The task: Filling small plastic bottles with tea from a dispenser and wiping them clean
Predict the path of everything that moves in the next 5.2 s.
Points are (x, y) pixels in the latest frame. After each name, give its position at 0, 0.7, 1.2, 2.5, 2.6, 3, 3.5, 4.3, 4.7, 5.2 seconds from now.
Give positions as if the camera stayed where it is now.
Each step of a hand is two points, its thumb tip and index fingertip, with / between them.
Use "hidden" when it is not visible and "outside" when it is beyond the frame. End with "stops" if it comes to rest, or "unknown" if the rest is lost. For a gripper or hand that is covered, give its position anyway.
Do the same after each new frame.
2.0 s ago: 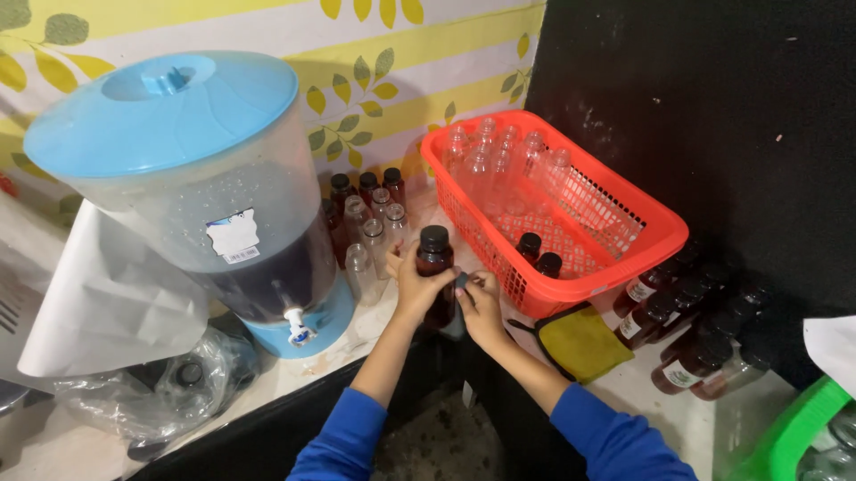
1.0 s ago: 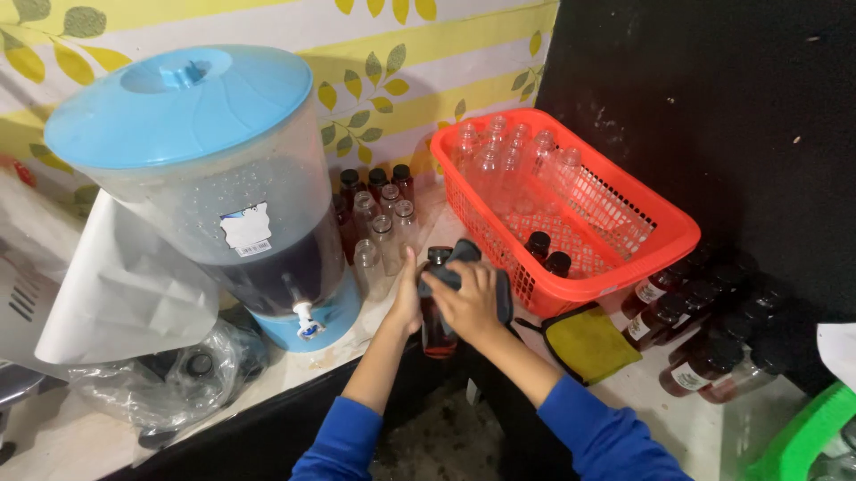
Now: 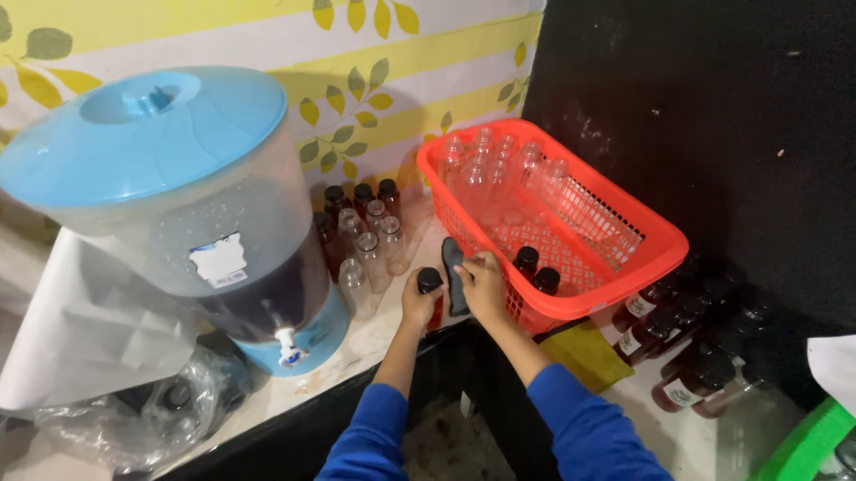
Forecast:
dark grey wiping cloth: (455, 274) (439, 278) (438, 278) (439, 278) (436, 277) (435, 278) (437, 276) (441, 282) (432, 283) (433, 275)
right hand: (455, 267)/(460, 265) (425, 273)/(431, 267) (427, 265)/(436, 262) (431, 277)/(437, 271) (431, 278)/(435, 273) (426, 260)/(431, 255) (432, 278)/(438, 272) (434, 277)/(443, 275) (420, 271)/(426, 264) (425, 274)/(433, 262)

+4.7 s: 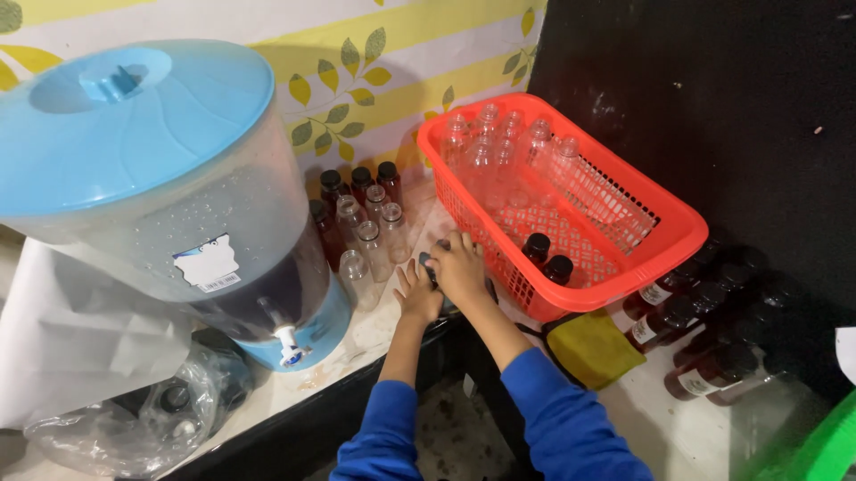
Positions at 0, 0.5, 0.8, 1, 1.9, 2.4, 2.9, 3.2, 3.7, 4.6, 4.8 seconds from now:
tea-filled plastic bottle with black cap: (432, 281) (430, 281) (432, 281) (433, 279) (432, 287) (438, 290) (456, 301) (453, 300) (444, 275) (443, 303) (435, 296)
dark grey wiping cloth: (440, 277) (441, 268) (437, 266) (440, 260) (458, 278) (460, 270) (469, 252) (470, 258) (481, 292) (451, 252) (460, 264)
left hand: (441, 284)/(421, 262) (443, 276)/(424, 261) (444, 278)/(422, 260) (445, 278)/(424, 259) (440, 275)/(427, 268) (433, 246)/(439, 252) (428, 239)/(449, 246) (432, 236)/(452, 242) (424, 227)/(445, 240) (452, 259)/(444, 246) (462, 268)/(437, 246)
right hand: (427, 264)/(433, 256) (432, 267)/(440, 254) (430, 258)/(434, 248) (439, 256)/(447, 249) (460, 257)/(464, 254) (450, 299)/(446, 287) (442, 268)/(437, 255) (437, 286)/(437, 255) (452, 332)/(443, 319) (448, 260)/(453, 251) (449, 269)/(458, 272)

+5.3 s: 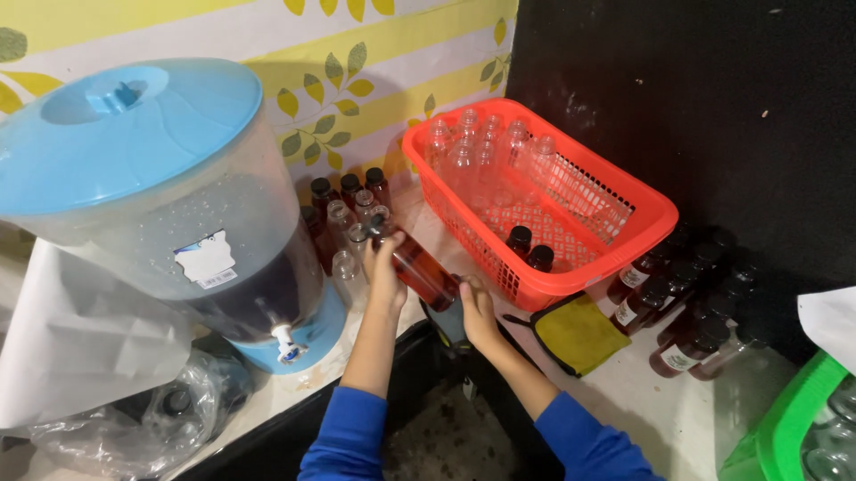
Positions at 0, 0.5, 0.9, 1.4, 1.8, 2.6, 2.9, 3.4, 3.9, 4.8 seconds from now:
tea-filled plastic bottle with black cap: (415, 266) (434, 278) (451, 276) (433, 279) (433, 290) (434, 289) (430, 293) (427, 306) (423, 315) (413, 285)
dark grey wiping cloth: (448, 321) (484, 304) (485, 284) (458, 273) (451, 288) (454, 301) (449, 299) (440, 275) (437, 291) (466, 283)
left hand: (401, 234)/(388, 228) (412, 251)/(427, 256) (449, 312)/(444, 271) (454, 301)/(438, 280) (449, 302)/(441, 287) (448, 298)/(436, 284) (450, 305)/(438, 294) (443, 285)/(422, 276) (424, 287)/(437, 297) (413, 272)/(440, 293)
right hand: (464, 278)/(452, 281) (421, 300)/(456, 264) (438, 285)/(465, 252) (459, 279)/(461, 277) (433, 283)/(439, 274) (444, 271)/(453, 266) (435, 280)/(441, 276) (433, 283)/(434, 278) (423, 342)/(427, 280) (419, 313)/(425, 263)

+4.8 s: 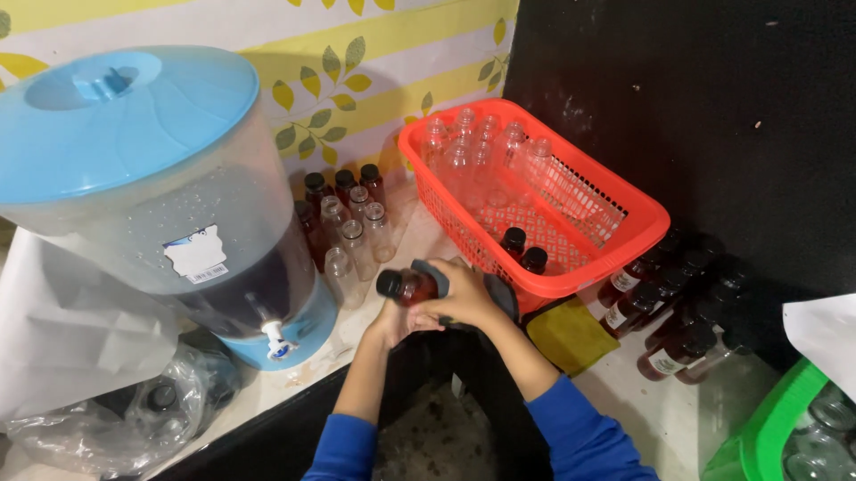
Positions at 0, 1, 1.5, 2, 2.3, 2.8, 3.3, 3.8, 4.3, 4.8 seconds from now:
tea-filled plastic bottle with black cap: (412, 287) (440, 272) (436, 282) (421, 280) (412, 277) (431, 282) (432, 281) (429, 276) (424, 275) (437, 289)
dark grey wiping cloth: (465, 286) (462, 277) (454, 277) (440, 275) (433, 307) (442, 256) (447, 276) (447, 258) (443, 270) (449, 241)
left hand: (411, 273)/(438, 295) (432, 251)/(430, 256) (408, 278)/(433, 272) (385, 275)/(406, 268) (382, 280)/(401, 268) (397, 273)/(429, 263) (407, 276)/(422, 263) (396, 271)/(419, 260) (417, 269)/(419, 265) (454, 304)/(447, 283)
right hand: (418, 315)/(424, 265) (456, 278)/(456, 266) (441, 266)/(434, 259) (427, 293)/(420, 281) (422, 320)/(414, 309) (433, 275)/(428, 263) (433, 292)/(430, 283) (428, 285)/(424, 277) (431, 291)/(425, 286) (442, 252)/(438, 232)

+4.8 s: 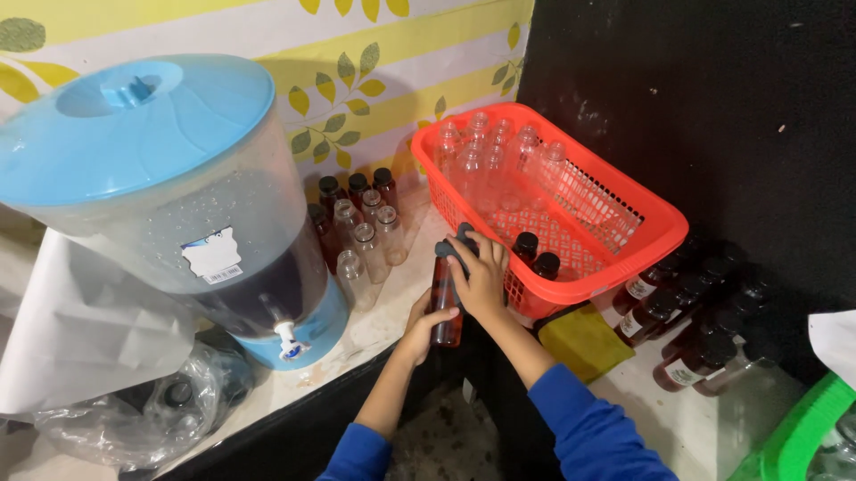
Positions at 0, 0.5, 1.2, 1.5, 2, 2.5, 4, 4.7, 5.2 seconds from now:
tea-filled plastic bottle with black cap: (445, 295) (441, 277) (441, 284) (442, 285) (431, 278) (418, 303) (439, 303) (439, 293) (433, 287)
dark grey wiping cloth: (457, 247) (456, 268) (452, 247) (459, 256) (448, 308) (434, 288) (452, 268) (446, 272) (455, 291)
left hand: (462, 310)/(455, 289) (440, 282)/(439, 266) (411, 268)/(436, 269) (457, 288)/(449, 273) (433, 284)/(430, 275) (406, 278)/(430, 291) (409, 274)/(428, 277) (424, 262)/(445, 282) (428, 267)/(444, 280)
right hand: (450, 258)/(447, 238) (454, 279)/(453, 260) (441, 260)/(434, 248) (455, 269)/(462, 261) (442, 321)/(431, 307) (423, 305)/(415, 288) (442, 282)/(443, 270) (437, 278)/(437, 268) (452, 295)/(459, 292)

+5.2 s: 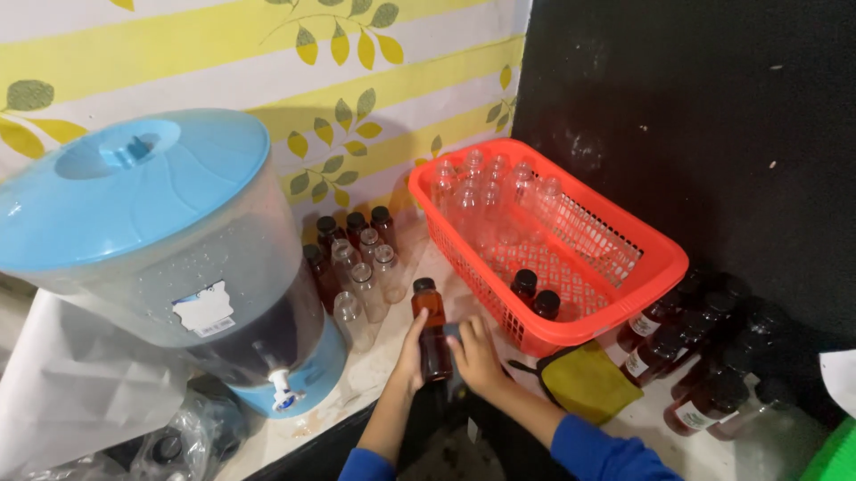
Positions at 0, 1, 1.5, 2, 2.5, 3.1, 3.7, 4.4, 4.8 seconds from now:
tea-filled plastic bottle with black cap: (431, 330) (446, 335) (430, 317) (436, 330) (431, 328) (439, 341) (441, 322) (442, 309) (442, 310)
dark grey wiping cloth: (453, 333) (456, 298) (448, 330) (448, 299) (452, 330) (447, 330) (452, 289) (452, 307) (449, 298)
left hand: (425, 310)/(442, 322) (441, 315)/(457, 324) (418, 291)/(433, 302) (424, 300)/(449, 314) (425, 302)/(426, 296) (421, 297)/(455, 317) (461, 334)/(437, 303) (448, 310)/(438, 288) (449, 303)/(440, 292)
right hand: (451, 337)/(458, 334) (450, 298)/(453, 289) (444, 349)/(433, 338) (439, 312)/(430, 304) (451, 336)/(451, 326) (436, 327)/(429, 317) (450, 288)/(454, 282) (442, 292)/(448, 283) (443, 297)/(448, 286)

